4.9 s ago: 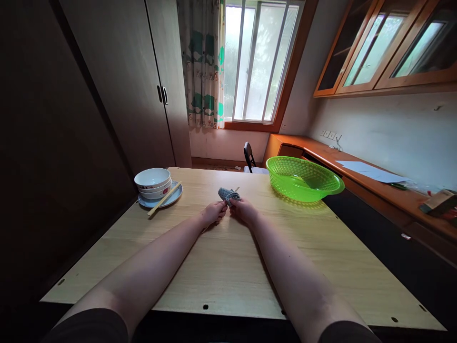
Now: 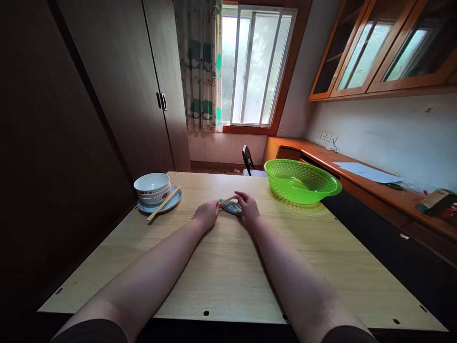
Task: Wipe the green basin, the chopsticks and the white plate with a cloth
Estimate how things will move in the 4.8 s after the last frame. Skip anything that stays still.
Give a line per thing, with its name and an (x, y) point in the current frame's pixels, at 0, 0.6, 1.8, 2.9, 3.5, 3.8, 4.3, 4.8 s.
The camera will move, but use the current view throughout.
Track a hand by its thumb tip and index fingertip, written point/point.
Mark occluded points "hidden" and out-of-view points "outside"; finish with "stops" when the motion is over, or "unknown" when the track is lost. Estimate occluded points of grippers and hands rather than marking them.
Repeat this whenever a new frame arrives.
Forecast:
light wooden chopsticks: (221, 204) (258, 186) (251, 193) (265, 191) stops
left hand: (220, 204)/(219, 208) (217, 203)/(213, 196) (217, 204)/(214, 198) stops
right hand: (236, 195)/(234, 192) (277, 185)/(275, 183) (251, 203)/(250, 198) (262, 202)/(263, 205) (263, 199)/(264, 198) (261, 202)/(264, 206) stops

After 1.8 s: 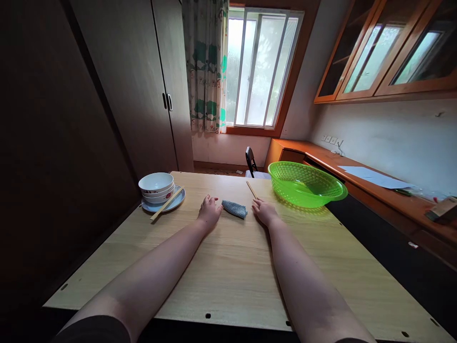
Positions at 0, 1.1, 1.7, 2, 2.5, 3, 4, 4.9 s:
light wooden chopsticks: (254, 195) (269, 193) stops
left hand: (220, 205)/(217, 199) (220, 208)/(217, 202) (221, 208)/(218, 202) (221, 208)/(218, 202) (221, 208)/(218, 202) (221, 209)/(218, 203) (223, 210)/(221, 201) (228, 220)/(231, 214)
right hand: (254, 205)/(253, 200) (265, 204)/(266, 207) (267, 202)/(268, 201) (264, 204)/(267, 208) (262, 204)/(266, 207) (264, 203)/(266, 206) (248, 202)/(249, 198) (245, 214)/(241, 211)

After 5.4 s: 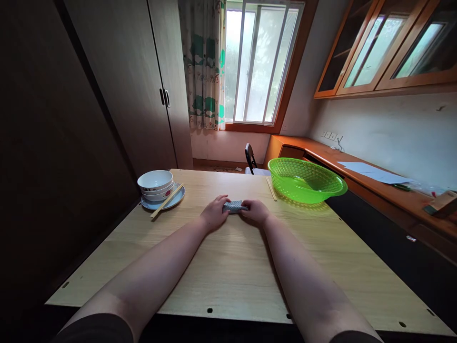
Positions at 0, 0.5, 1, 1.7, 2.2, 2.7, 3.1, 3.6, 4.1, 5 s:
blue-gray cloth: (235, 207) (234, 210) (235, 213) (236, 216) (237, 216) (237, 214) (237, 214) (236, 213) (238, 213) (240, 213)

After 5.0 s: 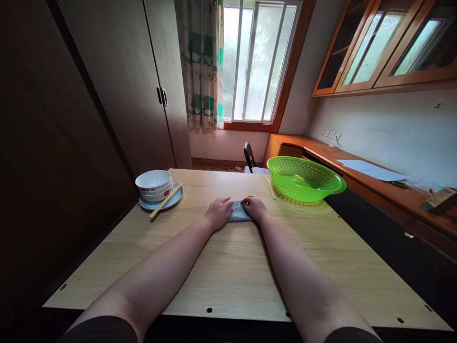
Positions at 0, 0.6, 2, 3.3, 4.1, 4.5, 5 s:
blue-gray cloth: (239, 212) (239, 212) (234, 206) (232, 210) (229, 210) (229, 209) (227, 203)
left hand: (232, 209)/(234, 204) (237, 224)/(239, 211) (230, 209)/(229, 210) (230, 207)/(232, 206) (226, 211)/(228, 204) (224, 210)/(227, 208) (226, 204)/(227, 202)
right hand: (244, 203)/(240, 203) (240, 201)/(237, 202) (238, 205)/(240, 207) (235, 204)/(236, 200) (234, 208)/(232, 204) (234, 207)/(231, 204) (232, 203)/(230, 201)

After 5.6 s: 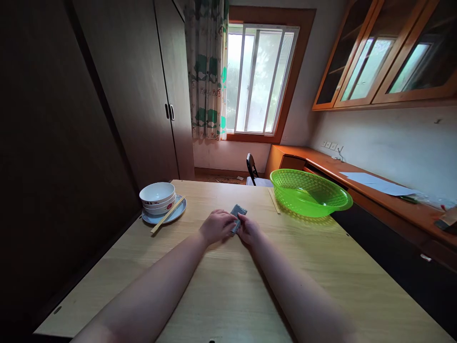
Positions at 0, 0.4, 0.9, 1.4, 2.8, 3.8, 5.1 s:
blue-gray cloth: (237, 217) (236, 218) (235, 219) (233, 215) (253, 210) (244, 212) (268, 211)
light wooden chopsticks: (168, 214) (166, 217) (195, 220) (226, 224) (240, 219) (242, 214) (232, 215)
left hand: (232, 222)/(234, 219) (179, 206)/(181, 208) (185, 206)/(186, 208) (232, 216)/(231, 224) (236, 222)/(235, 230) (237, 221)/(234, 228) (223, 218)/(221, 225)
right hand: (236, 213)/(234, 211) (242, 210)/(239, 208) (237, 213)/(235, 209) (236, 209)/(231, 211) (254, 204)/(253, 200) (250, 203)/(245, 207) (274, 205)/(270, 205)

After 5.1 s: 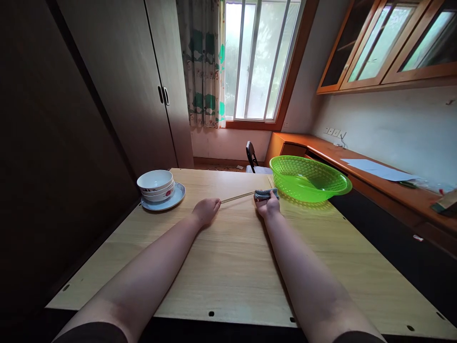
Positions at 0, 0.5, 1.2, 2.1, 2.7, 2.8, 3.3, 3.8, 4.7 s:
blue-gray cloth: (266, 195) (250, 195) (242, 198) (259, 197) (261, 198) (256, 197) (242, 204) (227, 217) (242, 198)
light wooden chopsticks: (230, 200) (233, 193) (237, 202) (241, 206) (237, 196) (234, 197) (222, 216) (227, 219) (242, 201)
left hand: (221, 202)/(218, 210) (223, 201)/(223, 204) (231, 210)/(228, 213) (230, 215)/(227, 218) (219, 193)/(218, 193) (213, 189)/(213, 191) (220, 195)/(221, 194) (226, 198)/(225, 197) (238, 208)/(235, 219)
right hand: (272, 190)/(269, 190) (252, 194)/(251, 189) (252, 190)/(241, 189) (274, 187)/(263, 193) (269, 189)/(265, 191) (263, 188)/(257, 190) (242, 198)/(238, 198) (220, 211)/(219, 209) (249, 188)/(242, 190)

